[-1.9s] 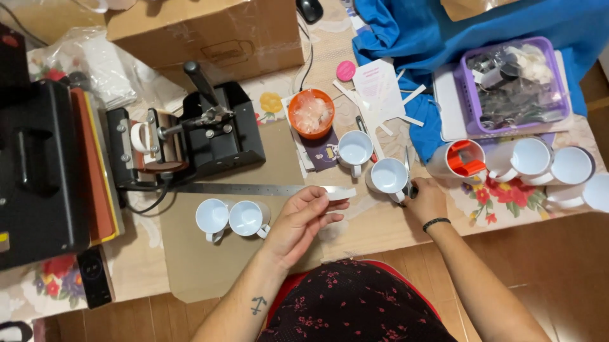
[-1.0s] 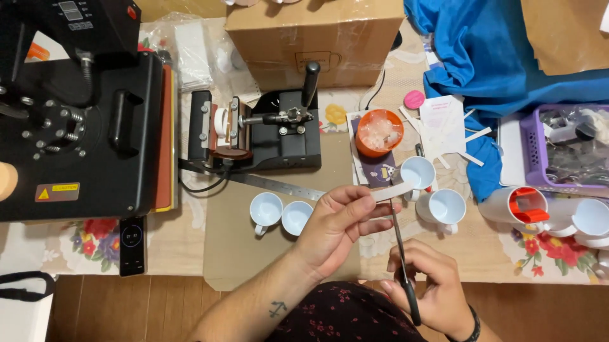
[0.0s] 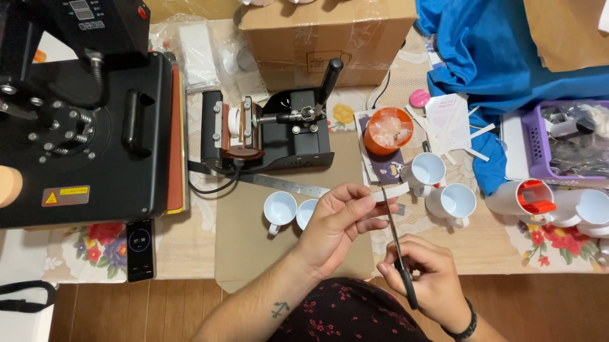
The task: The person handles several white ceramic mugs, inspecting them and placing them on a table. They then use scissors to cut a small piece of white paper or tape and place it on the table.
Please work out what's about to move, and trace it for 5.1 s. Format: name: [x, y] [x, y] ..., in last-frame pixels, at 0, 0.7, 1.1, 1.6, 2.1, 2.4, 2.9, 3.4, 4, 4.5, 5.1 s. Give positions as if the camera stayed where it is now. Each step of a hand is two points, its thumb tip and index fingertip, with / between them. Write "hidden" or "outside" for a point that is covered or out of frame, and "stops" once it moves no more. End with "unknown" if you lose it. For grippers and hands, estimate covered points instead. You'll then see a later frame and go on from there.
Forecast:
black-handled scissors: [397, 247] [404, 242] [399, 244] [408, 251] [405, 244] [406, 241] [401, 239] [394, 239] [436, 241] [473, 234] [475, 226]
white tape strip: [390, 192] [400, 185] [391, 194] [399, 191] [395, 190] [395, 190] [386, 189] [376, 198] [365, 184] [339, 194] [291, 209]
left hand: [372, 202]/[372, 199] [385, 197]/[371, 176] [388, 190]/[365, 166] [386, 188]/[363, 167] [382, 187]/[360, 166] [383, 185]/[362, 165] [375, 186]/[356, 168] [373, 191]/[348, 144] [360, 196]/[331, 141] [325, 219]/[299, 167] [283, 235]/[247, 191]
right hand: [378, 264]/[390, 267] [386, 257]/[399, 263] [382, 256]/[396, 261] [387, 265]/[400, 265] [386, 262]/[398, 263] [387, 260]/[398, 261] [384, 254]/[400, 260] [398, 253]/[401, 248] [423, 258]/[437, 246] [467, 250]/[475, 239] [362, 153]/[395, 109]

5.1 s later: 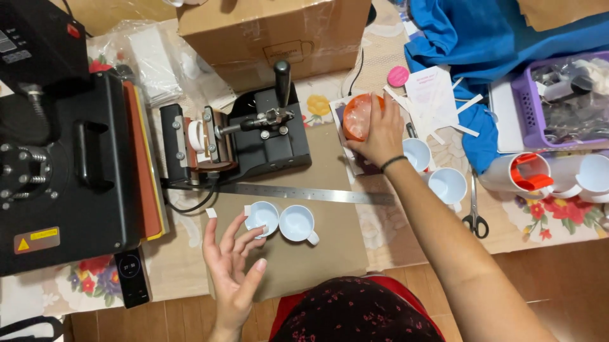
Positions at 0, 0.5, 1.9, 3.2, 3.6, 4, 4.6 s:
white tape strip: [265, 230] [252, 239] [318, 193] [177, 216] [174, 203] [187, 185] [286, 181]
orange round container: [364, 118] [387, 89] [389, 92] [376, 103] [379, 112] stops
purple printed transfer sheet with white back: [360, 157] [360, 157] [356, 155] [230, 214] [232, 207] [244, 205] [296, 236]
white mug: [297, 223] [297, 223] [297, 223] [297, 223] [297, 223] [309, 214] [346, 251]
left hand: [260, 260]/[215, 219] [253, 269]/[205, 235] [344, 182]/[275, 153] [215, 245]/[128, 253] [210, 235]/[117, 233] [213, 225]/[138, 192] [270, 225]/[253, 146]
right hand: [345, 145]/[374, 94] [369, 100]/[415, 55] [358, 210]/[355, 206] [365, 120]/[401, 73] [304, 233]/[321, 228] [321, 229]/[325, 224] [367, 210]/[364, 212]

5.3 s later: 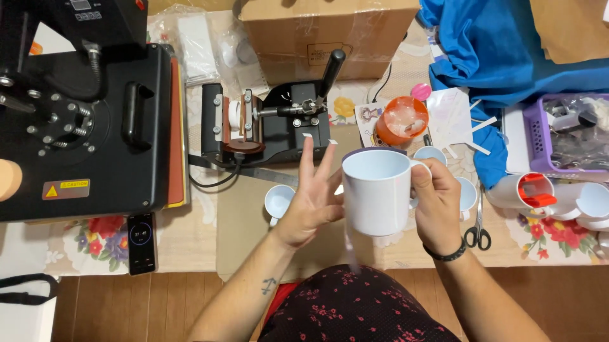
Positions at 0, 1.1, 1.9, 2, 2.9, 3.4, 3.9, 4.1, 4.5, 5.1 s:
purple printed transfer sheet with white back: [350, 195] [341, 209] [363, 188] [365, 189] [373, 211] [378, 216] [367, 209] [369, 207] [372, 208] [373, 210]
white mug: [378, 191] [350, 213] [368, 191] [369, 192] [374, 225] [380, 229] [371, 214] [373, 212] [376, 214] [378, 217]
left hand: [346, 211]/[305, 137] [329, 203]/[337, 153] [363, 234]/[274, 152] [360, 228]/[274, 158] [354, 272]/[341, 182] [361, 268]/[354, 198] [355, 250]/[297, 191] [357, 253]/[302, 192] [361, 256]/[308, 198] [363, 259]/[300, 198]
right hand: [420, 162]/[404, 172] [385, 219]/[358, 161] [376, 217]/[396, 162] [374, 222]/[394, 164] [401, 225]/[383, 232] [402, 205]/[401, 230] [389, 251]/[372, 226] [393, 246]/[379, 231] [397, 245]/[383, 236] [392, 264]/[384, 241]

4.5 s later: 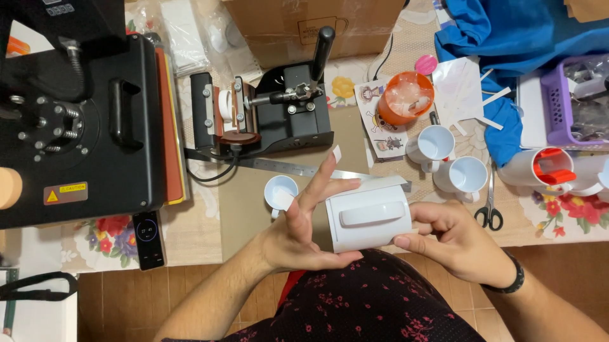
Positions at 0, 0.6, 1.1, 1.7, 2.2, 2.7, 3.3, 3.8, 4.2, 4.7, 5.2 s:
purple printed transfer sheet with white back: [368, 203] [370, 205] [369, 191] [352, 186] [347, 176] [341, 176] [346, 176] [360, 186] [368, 195] [360, 201] [358, 196]
white mug: [368, 216] [369, 219] [373, 210] [360, 203] [357, 195] [348, 197] [349, 196] [363, 209] [371, 220] [366, 228] [363, 223]
left hand: [358, 254]/[291, 205] [361, 256]/[283, 205] [355, 295]/[349, 268] [335, 237]/[333, 285] [342, 237]/[348, 261] [344, 229]/[358, 244] [354, 228]/[293, 257] [365, 242]/[293, 282] [351, 275]/[313, 303] [365, 265]/[303, 290] [369, 252]/[312, 286]
right hand: [397, 240]/[383, 230] [392, 260]/[384, 235] [430, 202]/[426, 187] [382, 184]/[381, 174] [384, 224]/[362, 218] [374, 242]/[351, 240] [402, 233]/[413, 144] [391, 228]/[403, 156] [398, 202]/[427, 135] [369, 206]/[366, 173] [369, 208]/[354, 177]

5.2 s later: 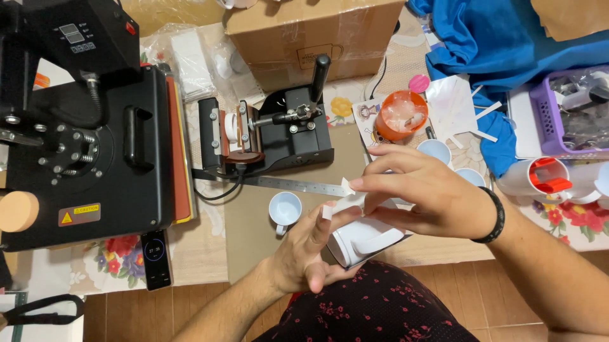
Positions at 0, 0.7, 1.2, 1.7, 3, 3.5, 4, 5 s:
purple printed transfer sheet with white back: [358, 204] [348, 191] [361, 192] [370, 202] [369, 210] [375, 220] [371, 218] [365, 195]
white mug: [364, 231] [353, 206] [364, 209] [374, 217] [371, 231] [378, 242] [374, 241] [371, 216]
left hand: [372, 261]/[316, 290] [355, 239]/[269, 252] [364, 248]/[306, 281] [365, 256]/[314, 244] [365, 266]/[269, 216] [371, 272]/[294, 214] [376, 272]/[294, 216] [370, 255]/[342, 193]
right hand: [368, 216]/[353, 185] [387, 234]/[441, 154] [385, 234]/[452, 155] [395, 242]/[416, 155] [399, 264]/[476, 192] [395, 217]/[451, 139] [380, 206]/[422, 153] [405, 239]/[501, 171]

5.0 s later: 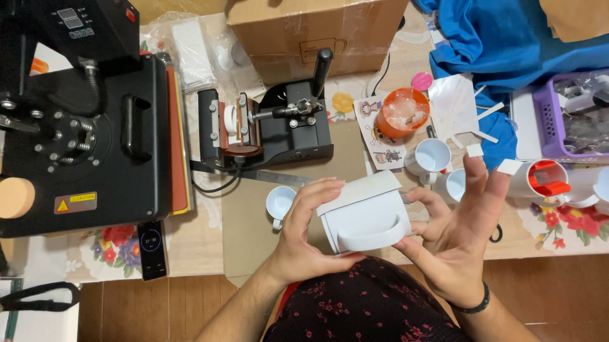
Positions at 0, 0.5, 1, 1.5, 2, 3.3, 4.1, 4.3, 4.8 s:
purple printed transfer sheet with white back: [362, 195] [361, 195] [360, 198] [360, 205] [373, 215] [349, 208] [349, 201] stops
white mug: [366, 216] [364, 211] [363, 214] [362, 212] [372, 211] [356, 213] [355, 207] [352, 202] [353, 202]
left hand: [364, 255]/[338, 192] [359, 244]/[342, 193] [357, 247]/[342, 199] [354, 245]/[340, 190] [366, 243]/[344, 187] [344, 253]/[348, 247] [348, 243]/[352, 242] [354, 236]/[352, 238] [353, 236]/[350, 241]
right hand: [400, 239]/[500, 175] [395, 230]/[452, 156] [394, 232]/[443, 159] [393, 241]/[463, 167] [406, 233]/[474, 164] [387, 247]/[437, 131] [378, 236]/[432, 149] [379, 230]/[426, 141] [369, 228]/[431, 99]

